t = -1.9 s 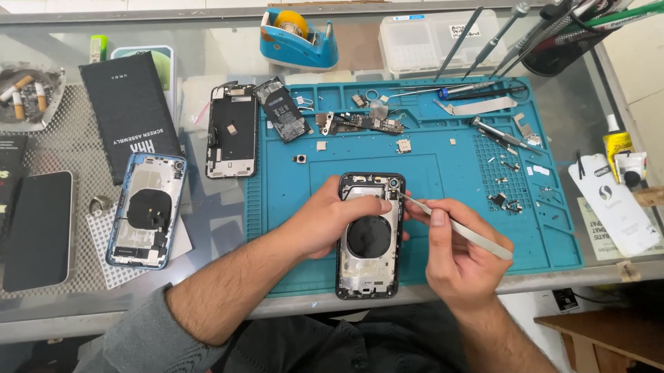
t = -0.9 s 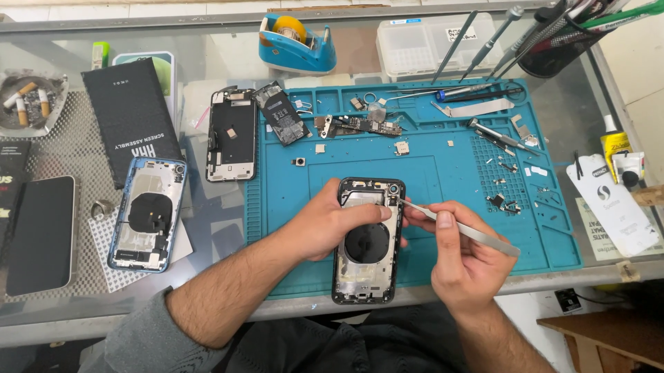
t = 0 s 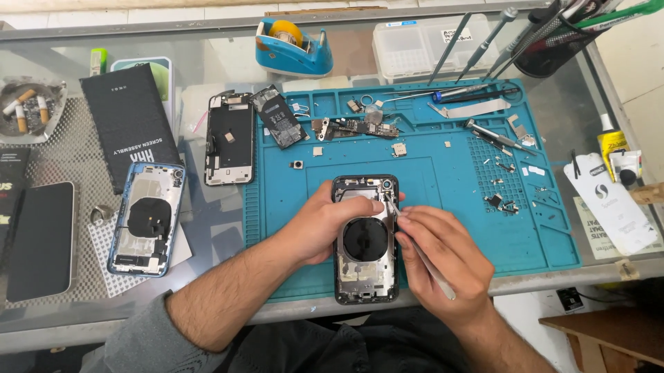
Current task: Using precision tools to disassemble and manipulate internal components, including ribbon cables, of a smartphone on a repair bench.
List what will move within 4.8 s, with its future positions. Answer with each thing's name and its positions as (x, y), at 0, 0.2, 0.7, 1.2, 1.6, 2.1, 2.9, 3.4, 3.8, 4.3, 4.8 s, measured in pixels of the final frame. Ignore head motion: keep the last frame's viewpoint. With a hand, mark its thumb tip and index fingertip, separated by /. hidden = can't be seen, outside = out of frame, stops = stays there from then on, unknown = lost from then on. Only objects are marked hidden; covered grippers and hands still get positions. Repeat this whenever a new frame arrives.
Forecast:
silver metal tweezers: (421, 252) (418, 251) (408, 255) (405, 257) (407, 258) (407, 259) (406, 260) (408, 261) (414, 262) stops

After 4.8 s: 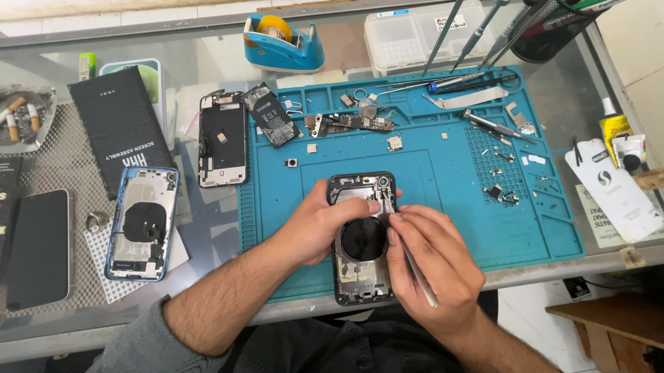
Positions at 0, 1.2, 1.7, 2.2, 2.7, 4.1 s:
black open phone housing: (364, 238) (364, 239) (364, 239) (364, 240) (364, 240) (400, 215)
silver metal tweezers: (410, 257) (411, 258) (414, 258) (415, 257) (411, 259) (475, 166)
left hand: (378, 206)/(396, 193) (378, 209)/(396, 197) (378, 208)/(395, 196) (380, 209)/(395, 199) (379, 211)/(396, 205) (363, 169)/(392, 185)
right hand: (393, 231)/(393, 222) (392, 232)/(392, 221) (395, 233)/(394, 222) (395, 232)/(393, 221) (395, 235)/(390, 222) (449, 211)/(465, 132)

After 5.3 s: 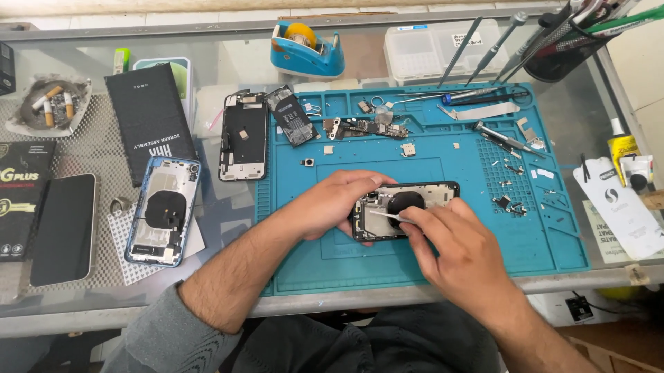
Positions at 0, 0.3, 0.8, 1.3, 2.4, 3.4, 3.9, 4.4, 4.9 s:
black open phone housing: (407, 210) (405, 211) (404, 211) (405, 210) (405, 210) (416, 194) (416, 193) (400, 206) (386, 175)
silver metal tweezers: (410, 221) (407, 216) (400, 218) (398, 221) (395, 224) (397, 224) (401, 226) (447, 178) (421, 156)
left hand: (381, 177)/(400, 188) (381, 177)/(400, 189) (380, 179)/(396, 188) (379, 177)/(398, 189) (380, 177)/(399, 189) (373, 177)/(395, 171) (374, 178)/(399, 172) (370, 163)/(399, 178) (357, 146)/(368, 140)
right hand: (407, 226)/(407, 215) (402, 219)/(401, 209) (397, 217)/(392, 208) (395, 221)/(390, 209) (392, 224)/(389, 210) (398, 227)/(391, 211) (400, 230)/(394, 213) (425, 189)/(432, 162) (404, 166)/(397, 166)

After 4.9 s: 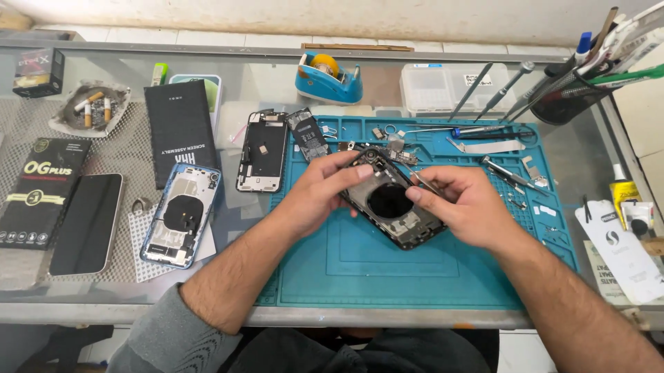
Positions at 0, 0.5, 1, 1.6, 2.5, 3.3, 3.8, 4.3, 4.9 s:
black open phone housing: (393, 200) (381, 204) (379, 215) (383, 223) (376, 214) (377, 220) stops
silver metal tweezers: (427, 185) (439, 182) (435, 183) (434, 183) (490, 158) (468, 216) (461, 218) (449, 225) (471, 212)
left hand: (369, 171)/(379, 166) (389, 186)/(387, 167) (387, 198)/(389, 180) (390, 196)/(391, 189) (386, 187)/(386, 183) (382, 194)/(378, 190) stops
right hand: (411, 193)/(404, 193) (415, 195)/(413, 174) (406, 195)/(411, 175) (404, 194)/(410, 182) (463, 228)/(480, 129) (451, 204)/(434, 198) (444, 205)/(427, 198) (429, 216)/(418, 204) (450, 199)/(433, 193)

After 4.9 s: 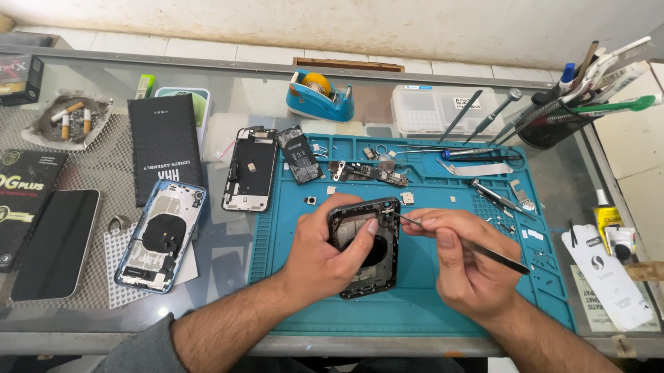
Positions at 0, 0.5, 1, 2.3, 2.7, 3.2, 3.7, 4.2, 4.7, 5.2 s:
silver metal tweezers: (463, 242) (455, 253) (468, 232) (459, 226) (452, 238) (447, 233) (441, 240) (441, 249) (445, 246) (442, 252)
left hand: (374, 224)/(368, 218) (375, 226)/(368, 218) (374, 227)/(367, 218) (371, 210)/(373, 206) (372, 207)/(373, 207) (366, 203)/(367, 201) (372, 215)/(376, 209) stops
right hand: (442, 229)/(425, 221) (434, 236)/(417, 230) (450, 225)/(428, 218) (441, 215)/(426, 207) (425, 226)/(420, 218) (417, 222)/(420, 212) (418, 228)/(420, 223) (422, 232)/(418, 230) (423, 234)/(421, 231) (423, 244)/(419, 232)

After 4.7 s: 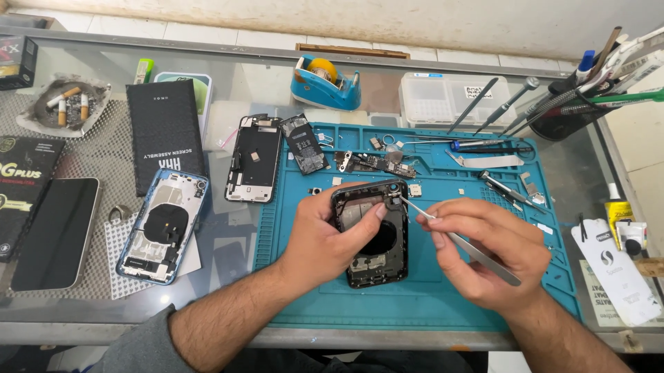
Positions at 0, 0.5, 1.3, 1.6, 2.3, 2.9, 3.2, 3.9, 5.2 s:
black open phone housing: (372, 232) (372, 231) (377, 239) (378, 241) (378, 243) (379, 243) (379, 242) (378, 241) (382, 246)
silver metal tweezers: (459, 240) (456, 246) (443, 237) (440, 236) (435, 237) (439, 241) (438, 240) (436, 243) (443, 236)
left hand: (382, 209)/(386, 200) (381, 208)/(385, 202) (373, 190)/(378, 199) (375, 193)/(375, 206) (381, 200)/(380, 198) (379, 197)/(380, 199) (379, 194)/(379, 200) (380, 200)/(376, 201) (382, 205)/(382, 199)
right hand: (435, 228)/(434, 224) (435, 238)/(432, 226) (418, 227)/(417, 217) (415, 224)/(414, 214) (411, 227)/(411, 216) (417, 230)/(417, 221) (416, 228)/(418, 219) (411, 228)/(411, 219) (414, 228)/(412, 212)

